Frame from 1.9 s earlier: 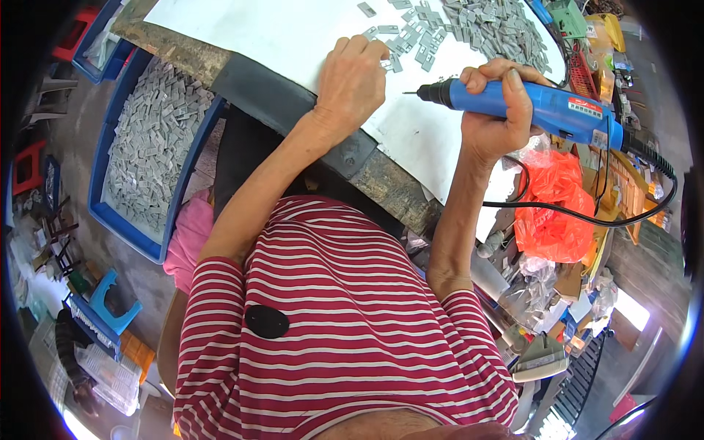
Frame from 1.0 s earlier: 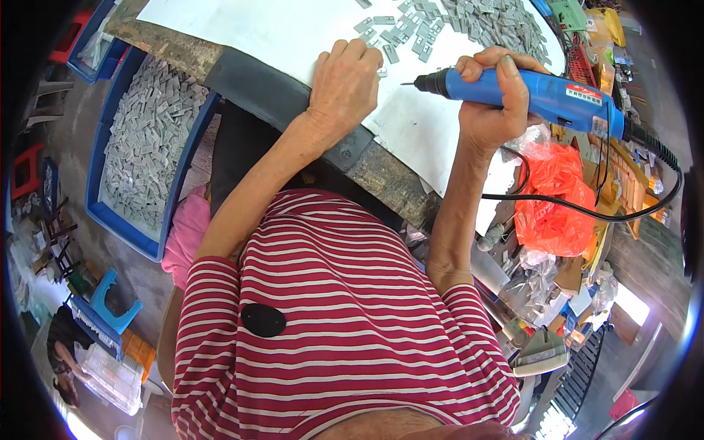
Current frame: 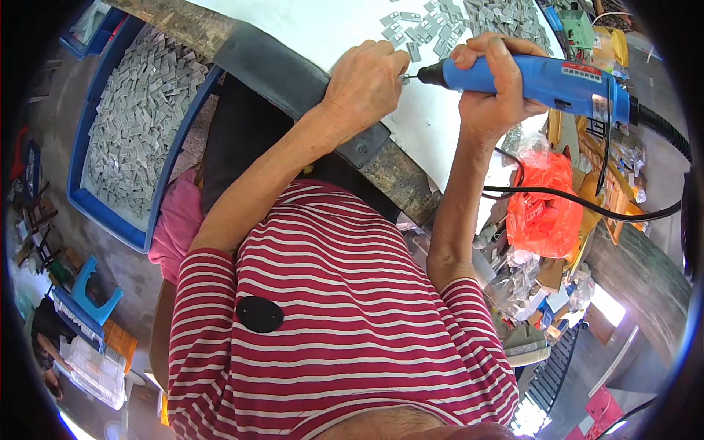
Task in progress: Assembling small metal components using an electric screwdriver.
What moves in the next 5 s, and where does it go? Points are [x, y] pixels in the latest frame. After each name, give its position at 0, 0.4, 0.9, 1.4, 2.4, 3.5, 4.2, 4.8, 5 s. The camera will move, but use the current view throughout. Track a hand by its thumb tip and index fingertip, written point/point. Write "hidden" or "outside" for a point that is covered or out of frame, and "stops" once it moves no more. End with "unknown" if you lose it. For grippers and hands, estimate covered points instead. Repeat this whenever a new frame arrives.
blue electric screwdriver: [532, 81] [535, 83] [530, 81] [527, 75] [572, 139] [560, 132] [559, 148] stops
small gray metal plate: [403, 79] [407, 80] [403, 79] [402, 79] [393, 82] [167, 20] hidden hidden hidden
left hand: [395, 77]/[395, 68] [395, 78]/[397, 69] [393, 76]/[396, 68] [391, 78]/[394, 68] [393, 83]/[396, 73] [181, 36]/[181, 22] [432, 96]/[447, 81] [444, 100]/[446, 91] [443, 101]/[445, 91]
right hand: [496, 46]/[505, 43] [495, 44]/[500, 40] [481, 41]/[494, 38] [470, 41]/[481, 40] [556, 103]/[562, 103] [552, 103]/[555, 105] [573, 133]/[575, 125] stops

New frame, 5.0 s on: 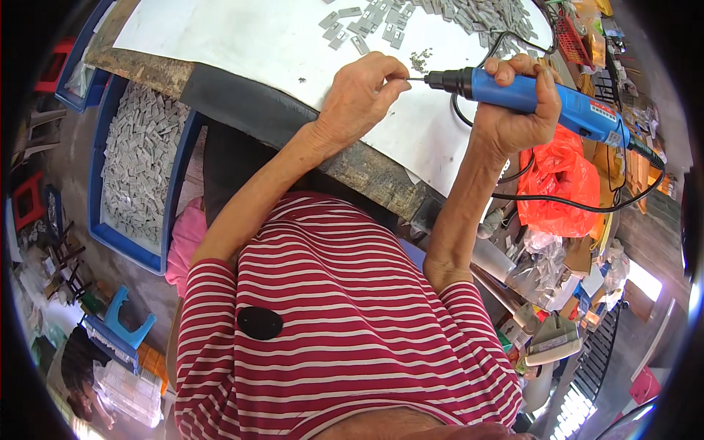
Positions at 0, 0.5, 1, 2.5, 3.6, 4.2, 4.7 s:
left hand: [403, 85]/[403, 75] [404, 85]/[403, 76] [401, 86]/[401, 75] [400, 86]/[397, 76] [395, 86]/[393, 76] [360, 47]/[367, 37] [345, 66]/[354, 62]
right hand: [548, 80]/[545, 70] [538, 80]/[543, 64] [533, 78]/[543, 62] unknown

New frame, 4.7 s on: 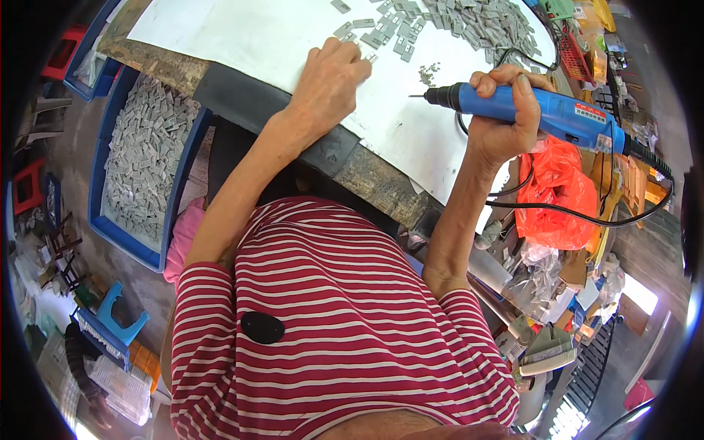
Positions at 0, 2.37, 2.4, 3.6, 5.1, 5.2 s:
blue electric screwdriver: [529, 110] [473, 39] [473, 38] [454, 33] [541, 109] [542, 111]
small gray metal plate: [371, 59] [368, 85] [368, 85] [368, 85] hidden hidden
left hand: [355, 76]/[364, 72] [359, 84]/[361, 77] [359, 84]/[361, 77] [359, 83]/[359, 79] [156, 99]/[152, 87] [134, 115]/[130, 106]
right hand: [523, 82]/[522, 77] [423, 17]/[437, 11] [423, 17]/[437, 11] [383, 26]/[390, 23] [528, 78]/[530, 80] [528, 78]/[530, 81]

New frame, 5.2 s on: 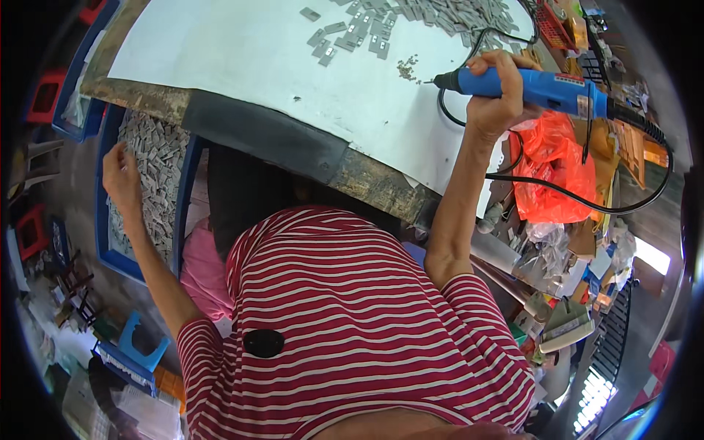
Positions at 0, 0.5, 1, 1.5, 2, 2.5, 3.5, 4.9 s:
left hand: [127, 150]/[122, 142] [143, 125]/[138, 114] [390, 93]/[395, 75] [394, 91]/[390, 78] [391, 88]/[389, 76] [393, 88]/[395, 80] [390, 79]/[397, 83] unknown
right hand: [504, 58]/[507, 60] [500, 56]/[505, 58] [505, 60]/[507, 58] [511, 63]/[512, 56] [513, 63]/[512, 57] [533, 76]/[533, 66] [530, 79]/[532, 64] [526, 77]/[532, 62]

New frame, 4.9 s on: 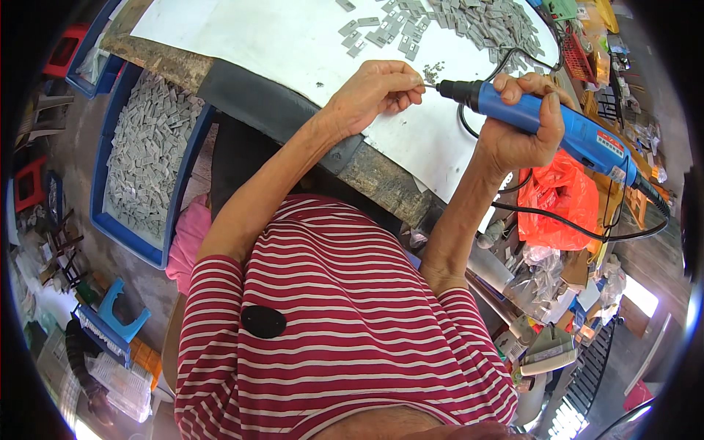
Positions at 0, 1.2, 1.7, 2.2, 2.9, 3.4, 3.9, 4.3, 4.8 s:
blue electric screwdriver: [543, 120] [544, 117] [543, 119] [513, 77] [479, 37] [473, 34] [467, 31] [461, 30] [456, 24]
small gray metal plate: [356, 48] [356, 46] [368, 73] [370, 76] stops
right hand: [552, 101]/[559, 88] [554, 102]/[561, 91] [551, 99]/[551, 87] [493, 45]/[497, 41] [432, 12]/[440, 11] [424, 9]/[434, 7] [416, 10]/[424, 5] [399, 16]/[412, 10] [392, 18]/[398, 12]

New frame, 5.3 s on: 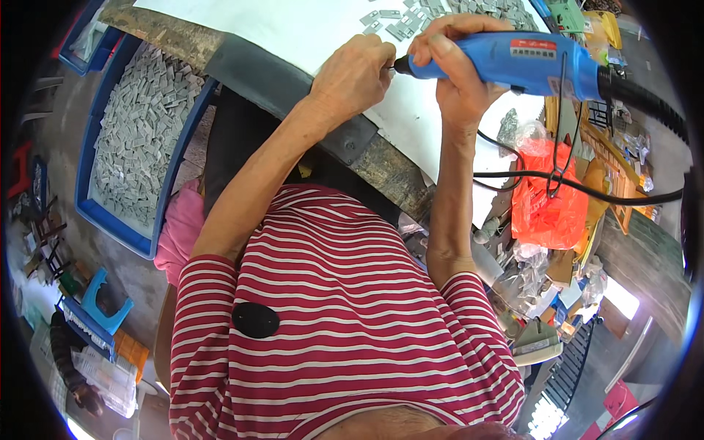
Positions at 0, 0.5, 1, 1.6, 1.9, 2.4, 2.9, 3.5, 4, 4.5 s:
blue electric screwdriver: [506, 60] [537, 79] [535, 88] [533, 99] [529, 95] [527, 99] [527, 101] [535, 109] [538, 109] [541, 113]
small gray metal plate: [391, 71] [386, 73] [381, 70] [177, 45] hidden hidden hidden hidden hidden hidden
left hand: [386, 72]/[389, 60] [383, 71]/[381, 61] [382, 73]/[386, 61] [179, 50]/[174, 36] [176, 53]/[176, 38] [397, 89]/[403, 75] [402, 91]/[403, 83] [407, 90]/[407, 82] [400, 91]/[404, 75] [371, 34]/[360, 23]
right hand: [441, 41]/[458, 25] [502, 48]/[508, 32] [511, 58]/[517, 57] [524, 70]/[526, 67] [540, 77]/[539, 68] [555, 91]/[543, 78] [554, 91]/[545, 80] [557, 99]/[550, 80] [550, 93]/[556, 77] [552, 99]/[549, 81]

